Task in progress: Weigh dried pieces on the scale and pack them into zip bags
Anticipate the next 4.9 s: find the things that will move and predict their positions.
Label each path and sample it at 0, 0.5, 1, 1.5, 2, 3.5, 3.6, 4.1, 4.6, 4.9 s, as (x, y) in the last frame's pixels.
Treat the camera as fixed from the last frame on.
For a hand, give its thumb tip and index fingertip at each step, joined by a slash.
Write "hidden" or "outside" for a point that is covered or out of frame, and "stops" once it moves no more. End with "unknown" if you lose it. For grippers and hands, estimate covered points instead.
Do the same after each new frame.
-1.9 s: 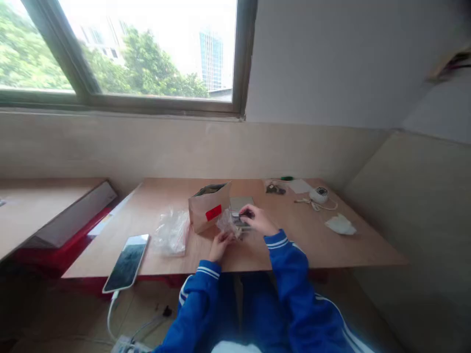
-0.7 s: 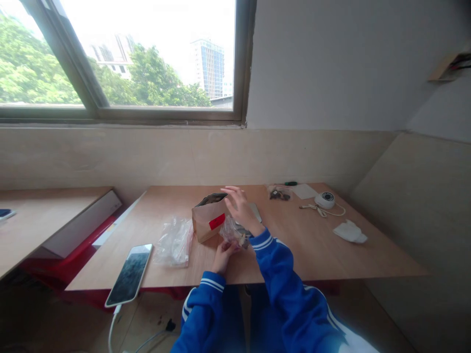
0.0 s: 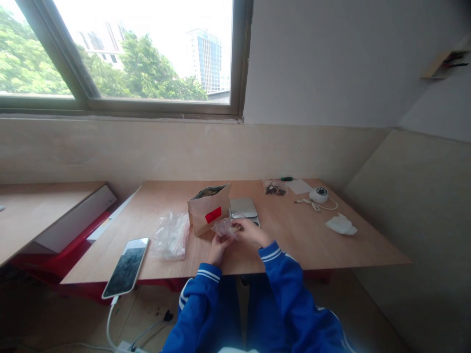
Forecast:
pale dried piece: (236, 227) (232, 227) (240, 201) (208, 191) hidden hidden hidden hidden hidden hidden
brown dried pieces: hidden hidden hidden hidden hidden (228, 183) (215, 182) hidden hidden hidden
right hand: (235, 234)/(229, 227) (228, 231)/(225, 223) (240, 207)/(240, 196) (214, 191)/(206, 188) (240, 221)/(233, 223) (226, 185)/(225, 180) (216, 185)/(213, 180) (243, 210)/(236, 212) unknown

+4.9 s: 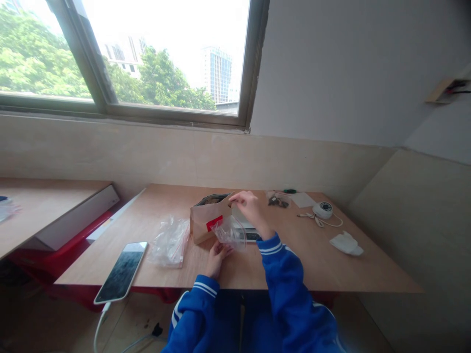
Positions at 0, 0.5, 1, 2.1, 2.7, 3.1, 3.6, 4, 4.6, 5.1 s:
clear zip bag: (230, 233) (229, 233) (233, 235) (183, 264) (172, 245) stops
clear zip bag for dark dried pieces: (277, 202) (277, 202) (277, 202) (277, 202) (277, 202) (277, 202) (277, 202) (277, 202) (278, 201) (275, 239)
small dried piece: (230, 202) (211, 196) hidden hidden hidden hidden hidden hidden hidden hidden
left hand: (229, 245)/(228, 241) (229, 245)/(227, 241) (229, 246)/(228, 244) (175, 255)/(176, 257) (181, 233)/(179, 223) (185, 242)/(185, 234) (143, 263)/(108, 265) (131, 260)/(110, 264) unknown
right hand: (235, 202)/(228, 202) (216, 195)/(208, 194) (233, 229)/(239, 219) (248, 249)/(244, 247) (262, 251)/(258, 251) (262, 252)/(259, 252) (261, 252)/(259, 252) (270, 245)/(266, 244) (269, 203)/(269, 199) (283, 232)/(281, 231)

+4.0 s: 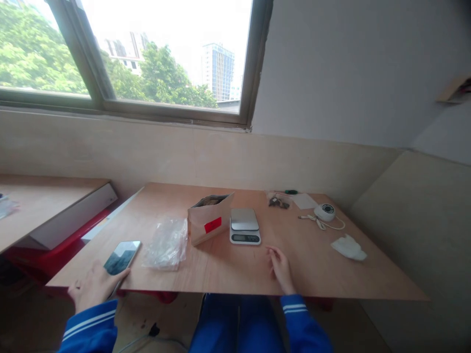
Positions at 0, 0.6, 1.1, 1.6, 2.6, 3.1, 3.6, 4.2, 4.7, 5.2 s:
clear zip bag for dark dried pieces: (278, 202) (279, 202) (275, 244) (237, 285) (244, 277) (241, 258) (226, 244) (228, 246) (229, 241) (228, 240)
bunch of dark dried slices: hidden hidden hidden hidden hidden hidden hidden (230, 245) (243, 240) (220, 192)
right hand: (270, 249)/(266, 248) (269, 205)/(269, 201) (283, 236)/(281, 235) (247, 254)/(246, 248) (259, 256)/(253, 257) (255, 238)/(251, 230) (231, 244)/(228, 237) (235, 241)/(233, 240) (247, 234)/(243, 234) (226, 191)/(222, 188)

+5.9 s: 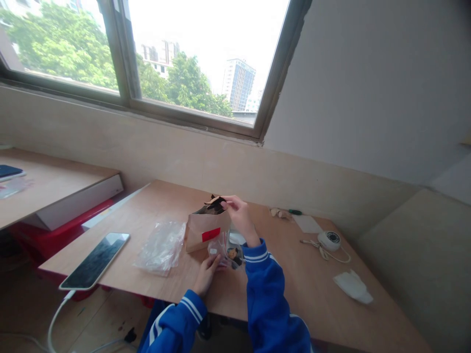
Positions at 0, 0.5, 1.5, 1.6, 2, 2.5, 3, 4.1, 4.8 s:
clear zip bag for dark dried pieces: (224, 250) (223, 251) (220, 256) (219, 257) (220, 261) (221, 262) (221, 260) (214, 275) (167, 242)
bunch of dark dried slices: (215, 204) (211, 213) hidden hidden hidden hidden hidden hidden hidden
dark and tan dried slices: (234, 255) (233, 257) (230, 265) (228, 267) (234, 269) (236, 205) hidden hidden hidden
left hand: (222, 255)/(226, 258) (222, 255)/(227, 257) (217, 254)/(220, 260) (216, 254)/(219, 259) (215, 254)/(219, 262) stops
right hand: (221, 202)/(217, 199) (220, 207)/(214, 208) (232, 274)/(225, 252) (228, 277)/(223, 255) (230, 274)/(229, 258) (232, 210)/(236, 199) (225, 218)/(226, 203) (220, 279)/(220, 282) (253, 269)/(249, 266)

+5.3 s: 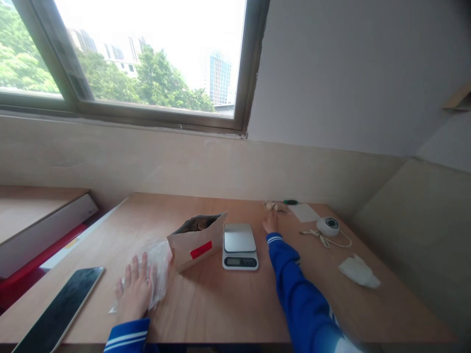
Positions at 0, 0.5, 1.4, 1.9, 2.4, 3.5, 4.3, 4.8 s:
clear zip bag for dark dried pieces: (147, 276) (148, 273) (140, 284) stops
clear zip bag for pale dried pieces: (274, 207) (269, 210) (252, 342) (222, 322) (217, 315) (220, 287) (215, 286) (209, 270)
bunch of pale dried slices: hidden hidden (250, 313) (215, 285) (207, 287) (222, 281) (227, 279) (215, 221)
left hand: (151, 268)/(144, 255) (152, 267)/(145, 255) (246, 336)/(246, 341) (224, 302)/(220, 318) (225, 317)/(221, 331) (224, 294)/(221, 289) (219, 288)/(220, 286) (213, 279)/(216, 276)
right hand: (266, 218)/(267, 209) (267, 214)/(265, 216) (266, 277)/(261, 268) (217, 324)/(224, 316) (235, 305)/(231, 306) (226, 290)/(228, 269) (224, 280)/(222, 269) (219, 226)/(218, 212)

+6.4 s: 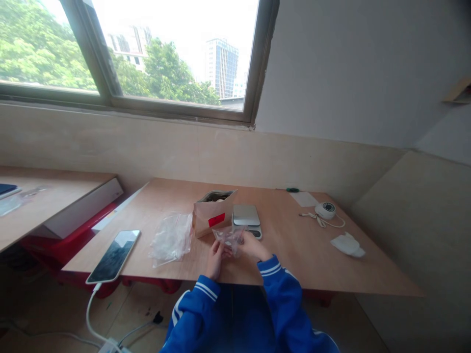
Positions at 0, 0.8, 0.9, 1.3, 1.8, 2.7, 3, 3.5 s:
clear zip bag for pale dried pieces: (229, 241) (236, 234) (236, 232) (234, 231) (240, 234) (168, 241) (173, 236) (173, 236)
thin dried piece: hidden (252, 204) (245, 190) hidden hidden hidden hidden hidden
left hand: (225, 242)/(227, 244) (232, 246)/(233, 248) (232, 245)/(233, 247) (232, 244)/(232, 247) (230, 247)/(230, 250) (156, 234)/(161, 238) (161, 217)/(143, 213) (185, 230)/(179, 221)
right hand: (229, 247)/(229, 242) (249, 206)/(252, 203) (242, 191)/(244, 187) (228, 201)/(230, 187) (245, 226)/(248, 224) (268, 243)/(264, 242) (278, 245)/(275, 246) (276, 239)/(273, 240)

